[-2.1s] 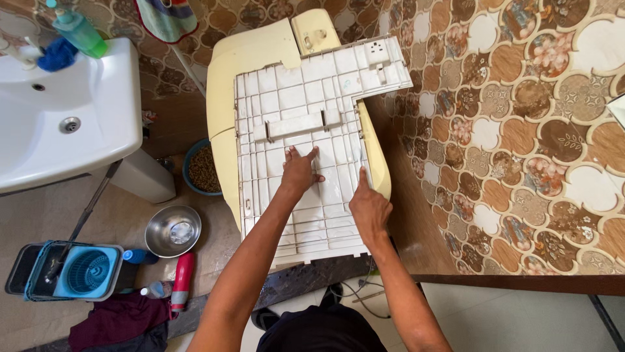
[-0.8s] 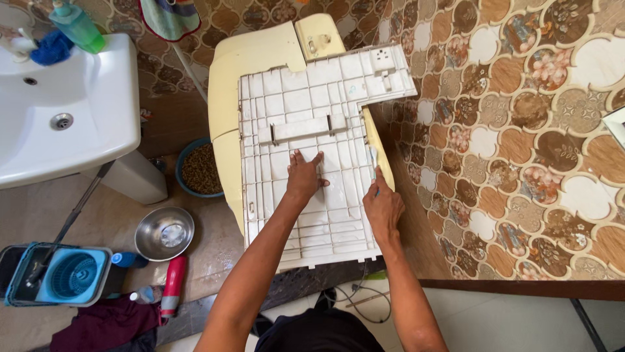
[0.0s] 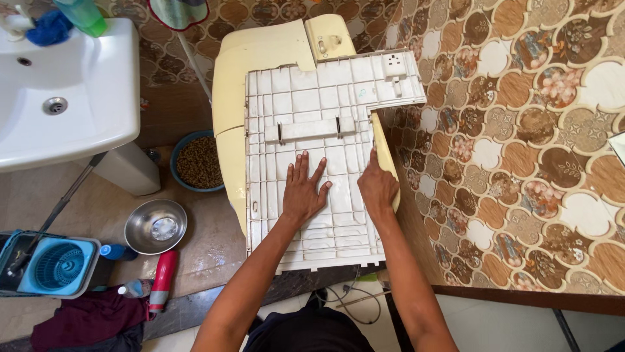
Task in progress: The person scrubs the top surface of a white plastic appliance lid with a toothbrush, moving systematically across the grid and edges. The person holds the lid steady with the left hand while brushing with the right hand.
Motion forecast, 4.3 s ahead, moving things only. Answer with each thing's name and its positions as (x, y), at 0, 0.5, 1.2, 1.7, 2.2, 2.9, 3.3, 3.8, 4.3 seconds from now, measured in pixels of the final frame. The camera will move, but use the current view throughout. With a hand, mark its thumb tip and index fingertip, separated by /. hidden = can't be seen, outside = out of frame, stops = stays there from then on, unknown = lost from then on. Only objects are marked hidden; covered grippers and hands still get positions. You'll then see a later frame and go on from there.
white and teal toothbrush: (373, 148) (372, 138) (361, 149) (360, 139) (366, 138) (372, 135) (352, 137) (352, 129) (352, 138)
right hand: (371, 167)/(375, 148) (370, 162)/(374, 147) (358, 174)/(362, 156) (359, 158)/(363, 141) (366, 159)/(368, 138) (368, 158)/(372, 139) (352, 157)/(354, 142) (353, 142)/(353, 129) (353, 153)/(354, 139)

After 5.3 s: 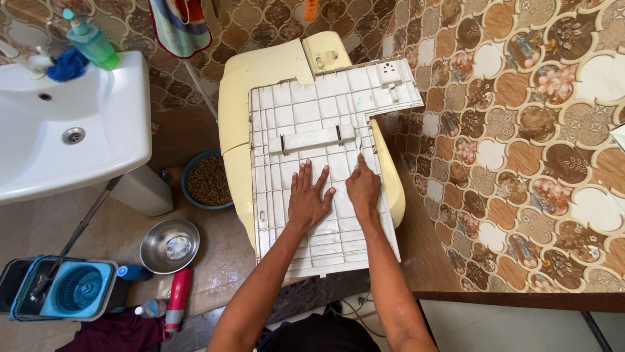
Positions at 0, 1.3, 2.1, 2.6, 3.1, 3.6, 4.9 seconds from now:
white and teal toothbrush: (359, 151) (349, 146) (349, 150) (352, 148) (343, 146) (345, 139) (288, 151)
left hand: (333, 189)/(326, 166) (333, 188)/(326, 165) (334, 188)/(327, 165) (334, 188)/(328, 165) (334, 187)/(328, 165) (334, 188)/(327, 166) (295, 191)/(279, 164)
right hand: (356, 168)/(360, 155) (348, 165)/(351, 150) (363, 157)/(357, 148) (364, 149)/(363, 145) (355, 150)/(355, 146) (352, 147)/(352, 143) (295, 170)/(294, 157)

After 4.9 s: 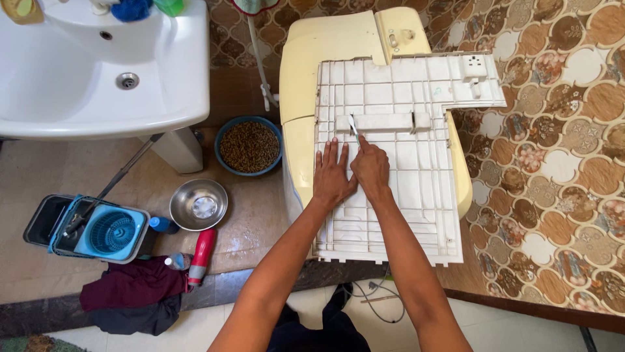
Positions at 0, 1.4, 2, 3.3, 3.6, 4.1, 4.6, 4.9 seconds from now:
white and teal toothbrush: (356, 132) (343, 138) (331, 134) (337, 135) (338, 136) (337, 134) (332, 127) (335, 131)
left hand: (357, 175)/(344, 144) (346, 173)/(333, 149) (340, 173)/(328, 148) (327, 161)/(327, 127) (328, 134)/(324, 95) stops
right hand: (361, 153)/(360, 139) (348, 162)/(346, 140) (331, 155)/(337, 135) (330, 157)/(340, 137) (334, 155)/(339, 143) (333, 152)/(339, 137) (330, 142)/(336, 130) (332, 144)/(338, 132)

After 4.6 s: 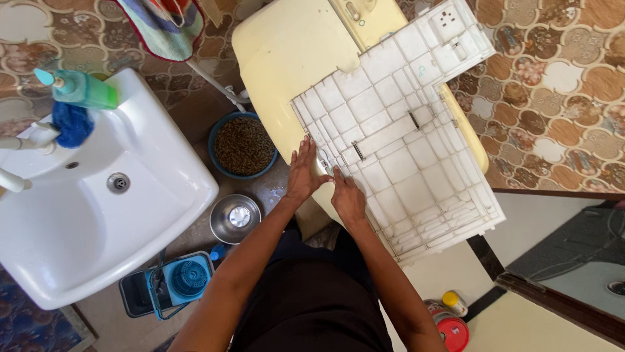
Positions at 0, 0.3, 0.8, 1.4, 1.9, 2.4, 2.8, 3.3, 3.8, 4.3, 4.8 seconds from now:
white and teal toothbrush: (332, 167) (337, 171) (333, 162) (345, 171) (344, 164) (338, 161) (338, 155) (336, 155) (331, 144) (333, 143) (333, 150)
right hand: (338, 184)/(337, 167) (342, 186)/(340, 170) (341, 183)/(339, 166) (351, 190)/(348, 169) (346, 181)/(347, 167) (338, 169)/(343, 177) (337, 179)/(341, 155) (335, 177)/(339, 158) (324, 174)/(334, 146) (325, 170)/(335, 144) (330, 177)/(336, 155)

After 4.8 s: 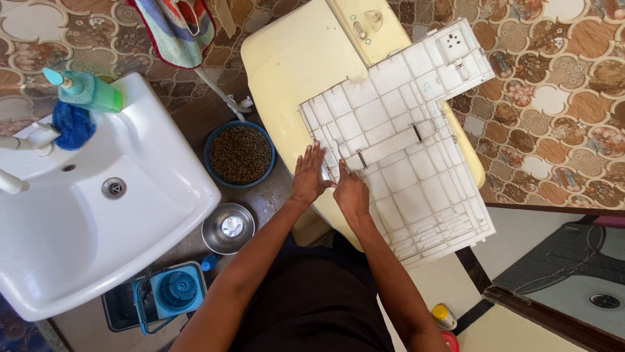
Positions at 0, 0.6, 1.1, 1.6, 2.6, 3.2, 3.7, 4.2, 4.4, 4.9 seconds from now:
white and teal toothbrush: (340, 158) (338, 154) (339, 154) (337, 157) (333, 154) (328, 147) (328, 149) (328, 147) (331, 158) (329, 152)
left hand: (334, 186)/(323, 147) (331, 182)/(317, 140) (334, 185)/(317, 140) (334, 184)/(316, 139) (332, 180)/(316, 138) stops
right hand: (336, 185)/(343, 163) (329, 177)/(339, 155) (331, 181)/(341, 155) (338, 181)/(339, 163) (332, 176)/(336, 154) (333, 169)/(332, 148) (329, 171)/(332, 148) (330, 169)/(331, 148) (333, 177)/(333, 159) (331, 176)/(333, 155)

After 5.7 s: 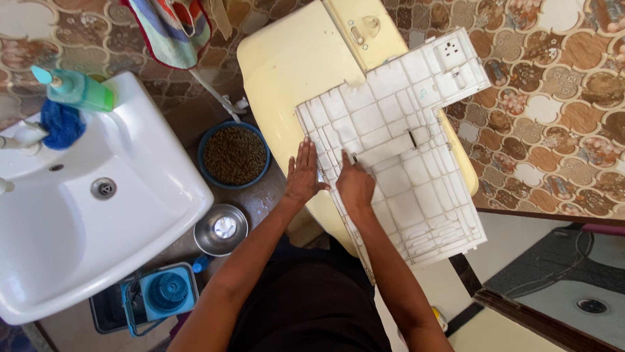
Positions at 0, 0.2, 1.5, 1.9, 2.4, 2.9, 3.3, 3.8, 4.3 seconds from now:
white and teal toothbrush: (343, 150) (349, 152) (346, 141) (357, 136) (349, 141) (355, 140) (368, 139) (373, 145) (370, 146)
right hand: (344, 175)/(344, 154) (352, 171)/(350, 154) (358, 162)/(353, 141) (364, 162)/(358, 141) (369, 160)/(357, 141) (364, 156)/(354, 142) (384, 154)/(371, 144) (404, 146)/(381, 143) (391, 137)/(373, 141)

